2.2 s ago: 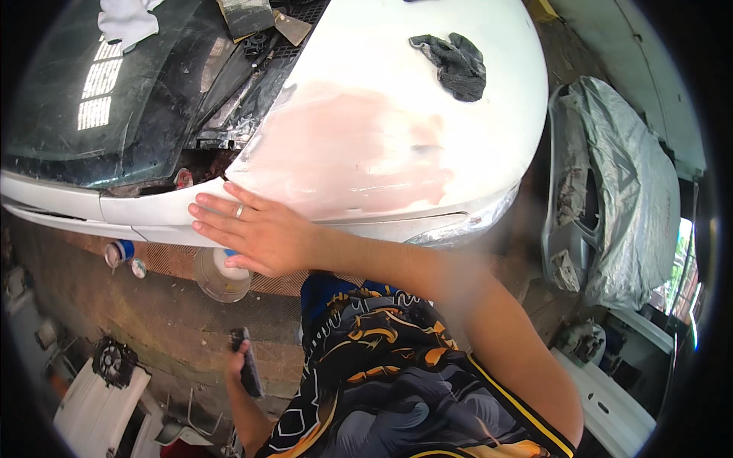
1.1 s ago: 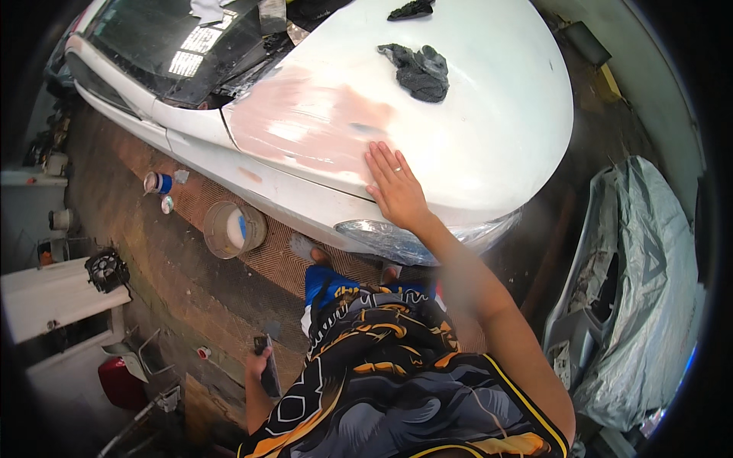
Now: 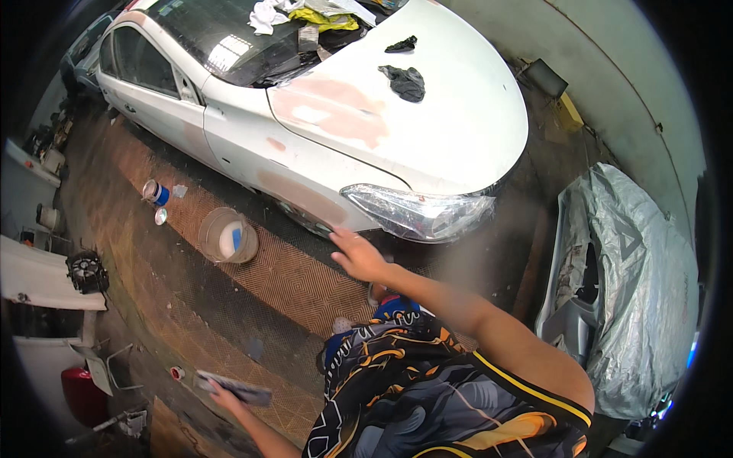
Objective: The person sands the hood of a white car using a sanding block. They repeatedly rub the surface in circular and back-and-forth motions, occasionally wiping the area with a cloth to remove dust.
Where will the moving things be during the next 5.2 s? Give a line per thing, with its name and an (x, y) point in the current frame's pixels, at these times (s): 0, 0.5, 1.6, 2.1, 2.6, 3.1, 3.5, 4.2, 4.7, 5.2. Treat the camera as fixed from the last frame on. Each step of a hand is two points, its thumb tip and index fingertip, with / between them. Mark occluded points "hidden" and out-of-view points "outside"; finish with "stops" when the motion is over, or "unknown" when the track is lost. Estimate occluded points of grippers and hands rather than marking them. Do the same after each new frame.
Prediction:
black sanding block: (235, 388) (291, 264) (381, 205) (330, 237) (235, 296) (206, 262) (171, 247) (188, 174) (199, 177) (215, 183)
olive-green sandpaper sheet: hidden hidden (389, 191) (344, 227) (248, 259) (212, 234) (174, 222) (208, 154) (212, 170) (229, 178)
left hand: (209, 378)/(211, 385) (270, 242)/(268, 235) (399, 209)/(365, 198) (338, 234)/(308, 229) (243, 286)/(228, 280) (210, 251)/(198, 252) (174, 234)/(159, 238) (197, 176)/(184, 167) (202, 183)/(185, 162) (213, 180)/(199, 163)
right hand: (334, 256)/(332, 233) (292, 250)/(285, 246) (387, 196)/(369, 201) (348, 212)/(331, 219) (256, 244)/(250, 248) (217, 224)/(214, 227) (247, 151)/(243, 133) (208, 156)/(213, 158) (214, 172)/(209, 173) (233, 168)/(225, 170)

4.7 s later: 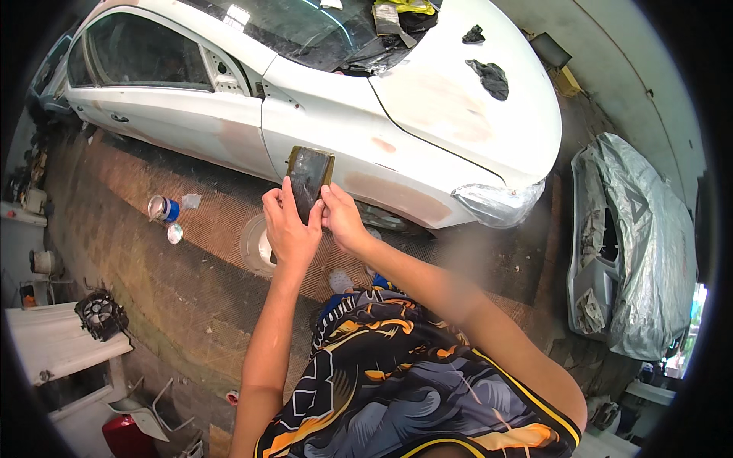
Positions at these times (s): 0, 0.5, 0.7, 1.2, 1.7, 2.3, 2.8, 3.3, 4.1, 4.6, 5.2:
black sanding block: (305, 197) (328, 201) (377, 181) (429, 107) (427, 116) (415, 109) (418, 116) (428, 126) (430, 126) (412, 109) (430, 127)
olive-green sandpaper sheet: (324, 185) (346, 193) hidden hidden hidden hidden hidden hidden hidden hidden hidden
left hand: (316, 205)/(286, 179) (326, 199)/(297, 177) (371, 179)/(358, 164) (424, 137)/(415, 118) (328, 57)/(317, 46) (335, 55)/(327, 55) (351, 56)/(343, 69) (349, 54)/(340, 66) (326, 66)/(321, 73) (322, 65)/(321, 60) (321, 65)/(322, 58)
right hand: (322, 187)/(310, 188) (349, 179)/(335, 183) (378, 156)/(373, 157) (408, 111)/(412, 78) (404, 125)/(397, 105) (392, 116)/(387, 97) (400, 126)/(395, 107) (408, 134)/(401, 116) (405, 131)/(399, 113) (396, 121)/(388, 102) (406, 131)/(397, 114)

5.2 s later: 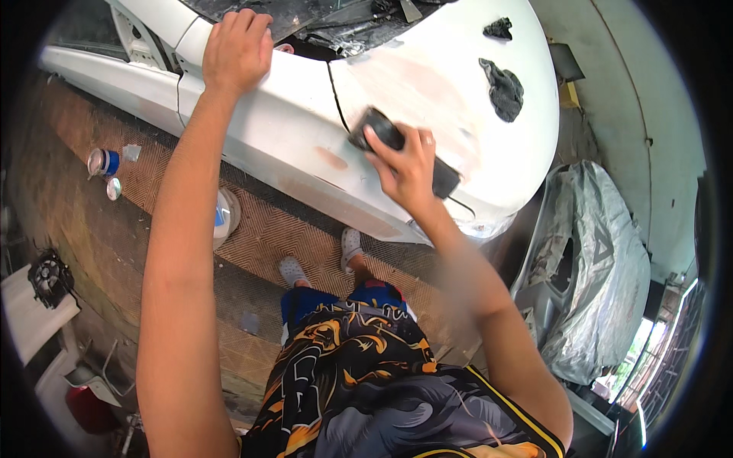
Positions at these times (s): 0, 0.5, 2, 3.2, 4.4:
black sanding block: (404, 153) (391, 122) (387, 136) (408, 161) (405, 146)
left hand: (267, 32)/(272, 20) (267, 33)/(269, 20) (301, 30)/(289, 41) (301, 29)/(290, 40) (297, 25)/(287, 35)
right hand: (368, 149)/(362, 126) (358, 120)/(356, 95) (356, 136)/(349, 113) (372, 155)/(364, 133) (371, 140)/(361, 119)

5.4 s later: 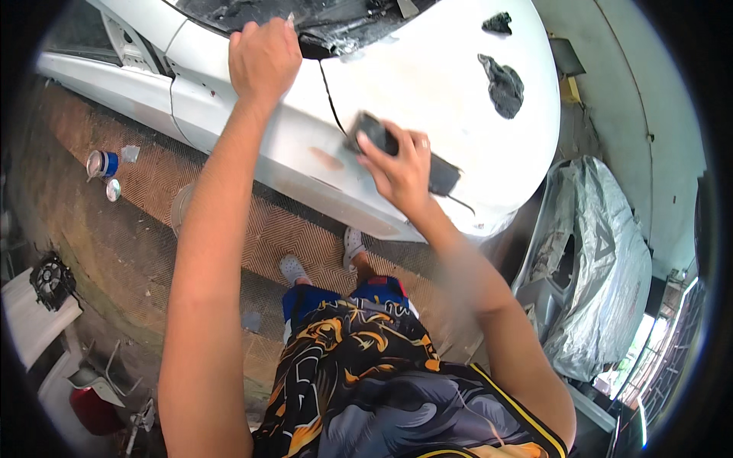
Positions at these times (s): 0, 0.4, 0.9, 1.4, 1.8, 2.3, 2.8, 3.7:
black sanding block: (403, 155) (404, 151) (382, 105) (413, 160) (416, 153) (388, 102) (389, 118) (402, 152)
right hand: (359, 154)/(356, 134) (362, 147)/(362, 126) (339, 107)/(339, 84) (378, 157)/(365, 136) (386, 148)/(376, 126) (360, 113)/(347, 91) (361, 121)/(346, 100) (371, 148)/(358, 126)

